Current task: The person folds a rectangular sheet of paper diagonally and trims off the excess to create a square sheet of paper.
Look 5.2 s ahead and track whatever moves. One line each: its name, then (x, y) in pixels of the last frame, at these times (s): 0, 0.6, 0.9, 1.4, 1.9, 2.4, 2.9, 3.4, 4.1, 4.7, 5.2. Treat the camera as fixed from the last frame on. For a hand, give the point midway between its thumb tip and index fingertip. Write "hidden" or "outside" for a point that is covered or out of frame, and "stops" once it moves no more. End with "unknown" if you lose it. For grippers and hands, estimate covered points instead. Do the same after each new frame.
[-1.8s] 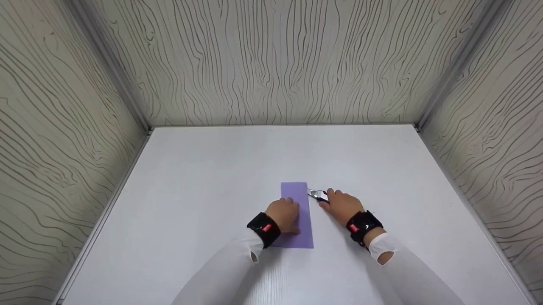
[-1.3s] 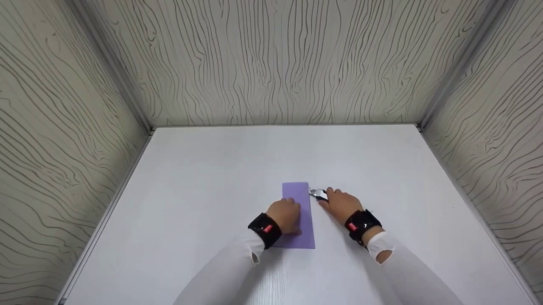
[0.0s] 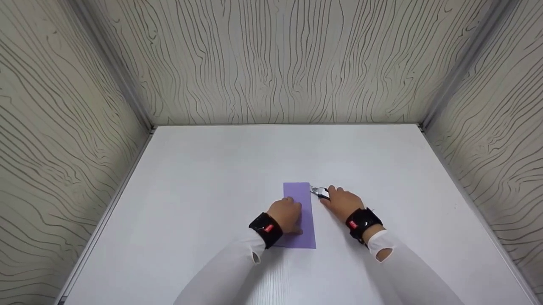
utility knife: (326, 195) (325, 193) (333, 192) (361, 193) (377, 197) (386, 196) (387, 197) (390, 202) stops
purple paper sheet: (278, 243) (278, 243) (278, 243) (278, 243) (278, 243) (289, 218) (288, 215) (290, 212) (287, 209) (282, 208) (282, 207)
purple paper strip: (300, 213) (300, 213) (300, 213) (300, 213) (300, 213) (302, 209) (299, 205) (303, 203) (302, 200) (301, 207) (296, 201)
left hand: (304, 230) (304, 230) (304, 230) (304, 230) (302, 221) (288, 240) (287, 242) (293, 241) (294, 239) (294, 244) (292, 235)
right hand: (332, 205) (332, 203) (341, 204) (370, 205) (384, 207) (395, 207) (395, 207) (326, 207) (308, 223) (305, 232) (308, 225)

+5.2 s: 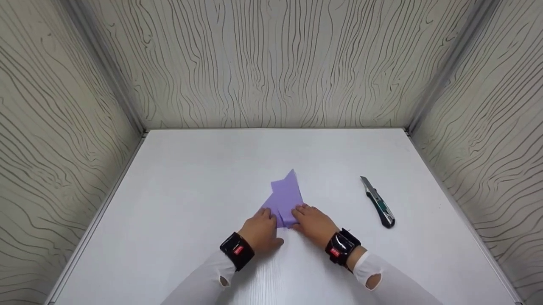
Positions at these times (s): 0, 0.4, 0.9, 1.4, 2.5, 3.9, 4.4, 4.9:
purple paper sheet: (275, 207) (279, 203) (281, 204) (282, 204) (289, 208) (287, 189) (281, 200) (278, 207)
purple paper strip: (288, 202) (306, 197) (329, 192) stops
left hand: (284, 235) (277, 233) (273, 229) (270, 226) (284, 226) (271, 199) (257, 204) (255, 208)
right hand: (300, 225) (314, 219) (335, 216) (331, 208) (310, 217) (322, 204) (321, 221) (316, 230)

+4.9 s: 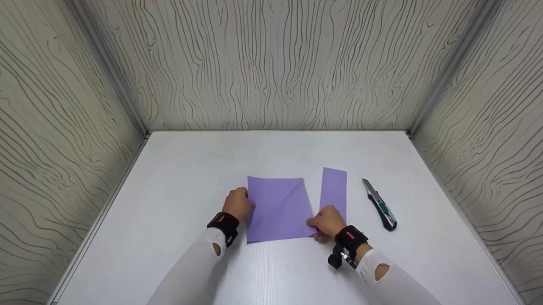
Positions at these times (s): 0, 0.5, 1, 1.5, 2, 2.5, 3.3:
left hand: (256, 210) (280, 214) (281, 218) (284, 219) (280, 226) (269, 236) (270, 225)
right hand: (317, 232) (320, 235) (314, 223) (290, 219) (300, 204) (305, 196) (333, 194)

